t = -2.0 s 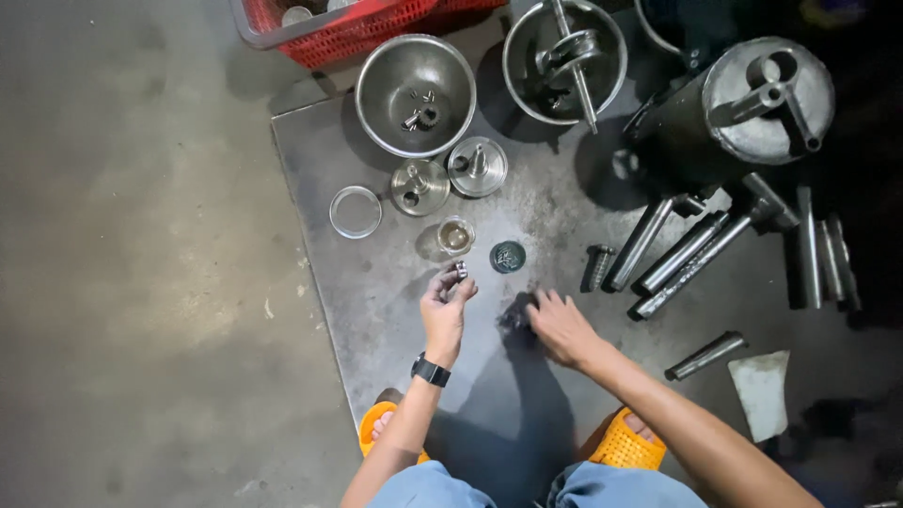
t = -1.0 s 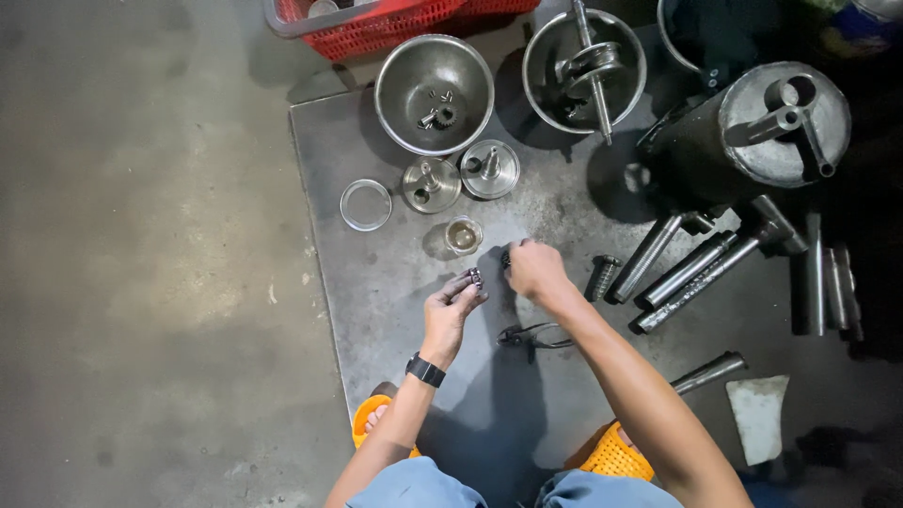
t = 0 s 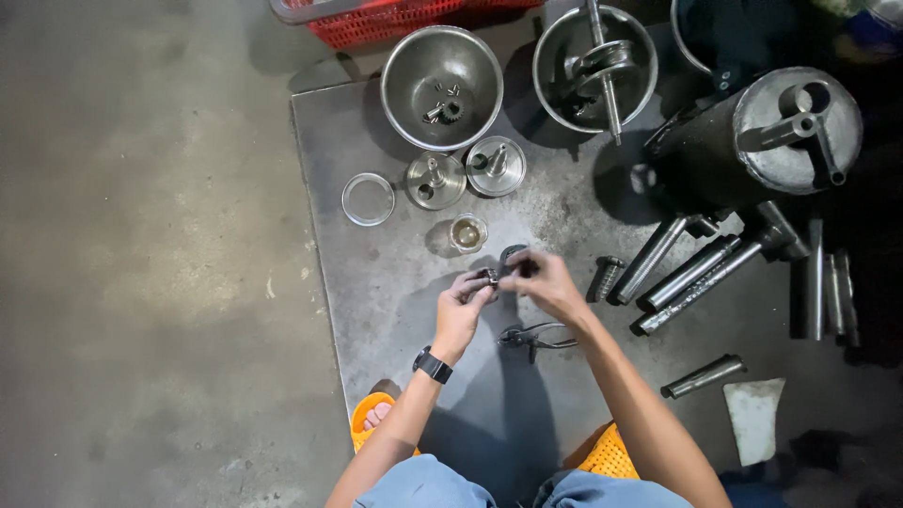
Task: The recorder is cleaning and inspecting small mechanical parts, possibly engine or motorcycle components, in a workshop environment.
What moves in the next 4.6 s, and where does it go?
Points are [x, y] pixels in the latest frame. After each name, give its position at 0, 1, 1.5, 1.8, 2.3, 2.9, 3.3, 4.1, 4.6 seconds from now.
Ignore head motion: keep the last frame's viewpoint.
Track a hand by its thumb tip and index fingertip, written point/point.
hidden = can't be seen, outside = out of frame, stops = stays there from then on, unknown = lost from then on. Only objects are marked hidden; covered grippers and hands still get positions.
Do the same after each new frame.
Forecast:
metal pliers: [531, 336] [531, 336] [531, 336] [541, 331] [525, 280] [517, 284] [514, 284] [538, 336] [538, 336]
right hand: [506, 281]/[509, 264] [506, 276]/[502, 268] [523, 315]/[521, 279] [555, 353]/[555, 333] [532, 296]/[547, 282] [520, 298]/[541, 294] [520, 298]/[538, 289] [534, 271]/[539, 266] [531, 279]/[540, 266]

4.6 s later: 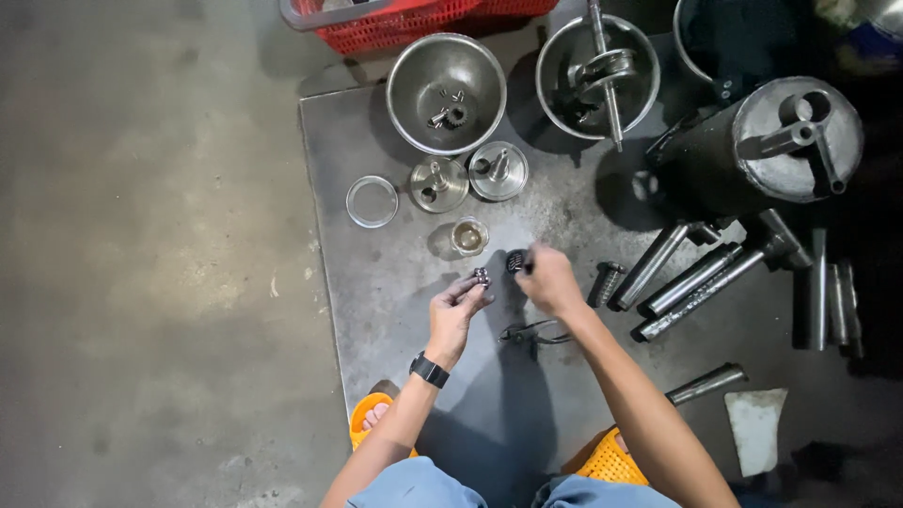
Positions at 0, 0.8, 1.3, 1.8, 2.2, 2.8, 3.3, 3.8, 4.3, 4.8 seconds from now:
metal pliers: [531, 333] [531, 333] [531, 333] [531, 333] [531, 333] [543, 323] [514, 283] [514, 285] [512, 286] [528, 309]
right hand: [521, 275]/[530, 261] [514, 271]/[517, 266] [518, 269]/[525, 261] [513, 281]/[507, 272] [505, 280]/[511, 272] [538, 338]/[547, 326] [523, 301]/[526, 265] [520, 298]/[539, 292] [518, 296]/[532, 288] [546, 325]/[543, 308]

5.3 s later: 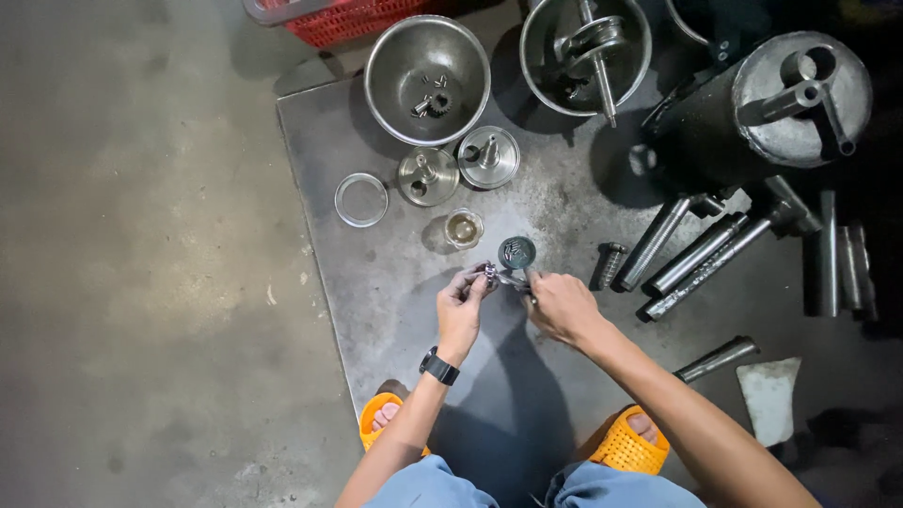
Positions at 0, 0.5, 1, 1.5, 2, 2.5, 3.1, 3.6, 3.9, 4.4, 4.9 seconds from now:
metal pliers: [521, 285] [521, 286] [531, 285] [528, 301] [534, 316] stops
right hand: [525, 298]/[536, 284] [528, 300]/[538, 294] [535, 304]/[543, 290] [551, 313]/[544, 296] [529, 257]/[527, 252] [531, 254]/[532, 249] [512, 265]/[511, 250] [507, 278]/[519, 272] [535, 250]/[536, 242] [528, 267]/[536, 252] [504, 280]/[502, 271]

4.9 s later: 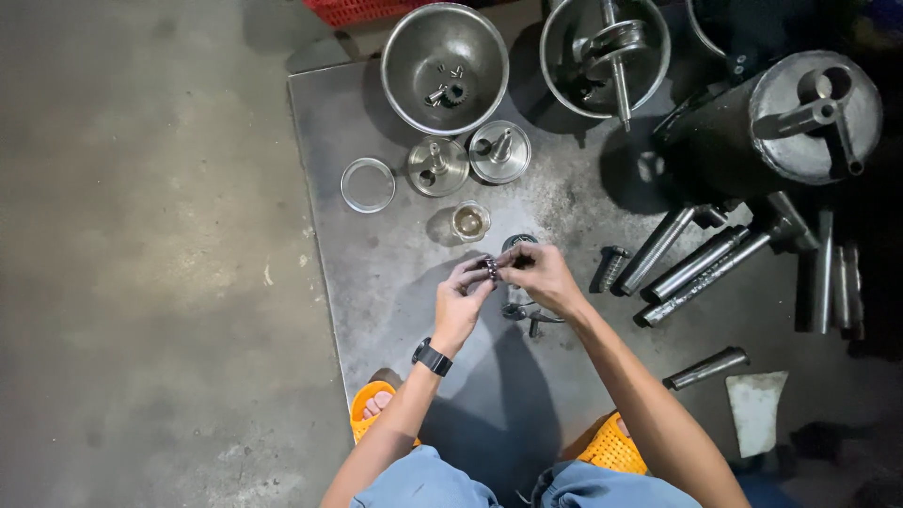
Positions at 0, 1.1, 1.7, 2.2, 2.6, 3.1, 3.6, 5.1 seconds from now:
small needle roller bearing cage: [491, 268] [484, 267] [481, 269] [480, 268] [467, 265] [477, 266] [486, 268] [489, 274]
metal pliers: [532, 313] [518, 278] [511, 283] [510, 281] [529, 305] [539, 318] stops
left hand: [489, 282]/[491, 271] [476, 271]/[485, 268] [480, 274]/[483, 271] [479, 272]/[481, 272] [473, 273]/[470, 269] [474, 273]/[479, 269] [482, 279]/[486, 267] [484, 282]/[490, 273]
right hand: [499, 273]/[497, 264] [529, 291]/[541, 280] [513, 299]/[535, 295] [514, 294]/[534, 285] [549, 320]/[539, 296] [527, 257]/[529, 254] [523, 264]/[525, 253] [522, 262]/[531, 251]

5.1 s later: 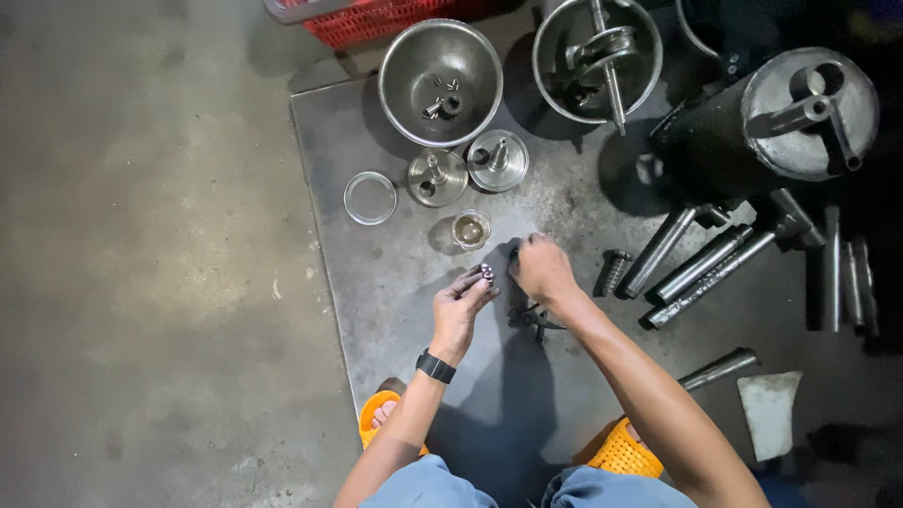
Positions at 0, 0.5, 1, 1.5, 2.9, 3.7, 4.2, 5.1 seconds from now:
metal pliers: [536, 319] [536, 319] [536, 319] [536, 319] [536, 319] [524, 310] [537, 288] [506, 280]
right hand: [518, 263]/[527, 252] [509, 279]/[507, 272] [540, 256]/[538, 247] [534, 256]/[535, 255] [515, 271]/[512, 261] [557, 326]/[542, 292] [544, 303]/[556, 299] [510, 292]/[531, 287]

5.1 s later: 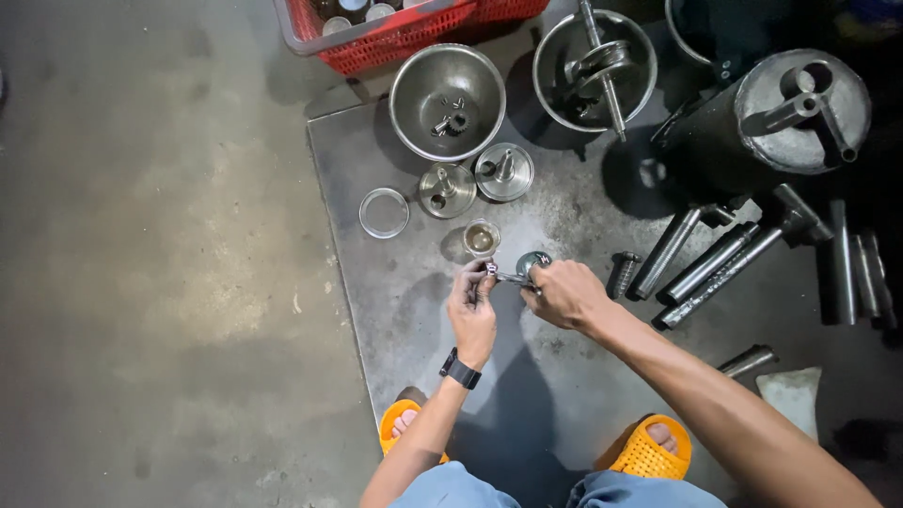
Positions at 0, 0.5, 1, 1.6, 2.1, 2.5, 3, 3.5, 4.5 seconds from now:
small needle roller bearing cage: [490, 268] [487, 269] [487, 267] [487, 266] [483, 285] [496, 312] [505, 308] [541, 331] [782, 144]
metal pliers: [521, 281] [518, 280] [519, 283] [518, 281] [543, 334] [538, 357] stops
left hand: [489, 277]/[488, 273] [485, 275]/[485, 270] [485, 271]/[486, 265] [487, 271]/[488, 277] [489, 284]/[490, 285] [490, 313]/[496, 311] [500, 321]/[502, 310] [523, 338]/[527, 327] [439, 282]/[429, 271]
right hand: [525, 293]/[546, 288] [523, 293]/[539, 283] [523, 292]/[538, 284] [525, 294]/[537, 280] [551, 344]/[543, 324] [537, 343]/[541, 325] [547, 335]/[554, 302] [560, 350]/[561, 307] [519, 295]/[544, 255]

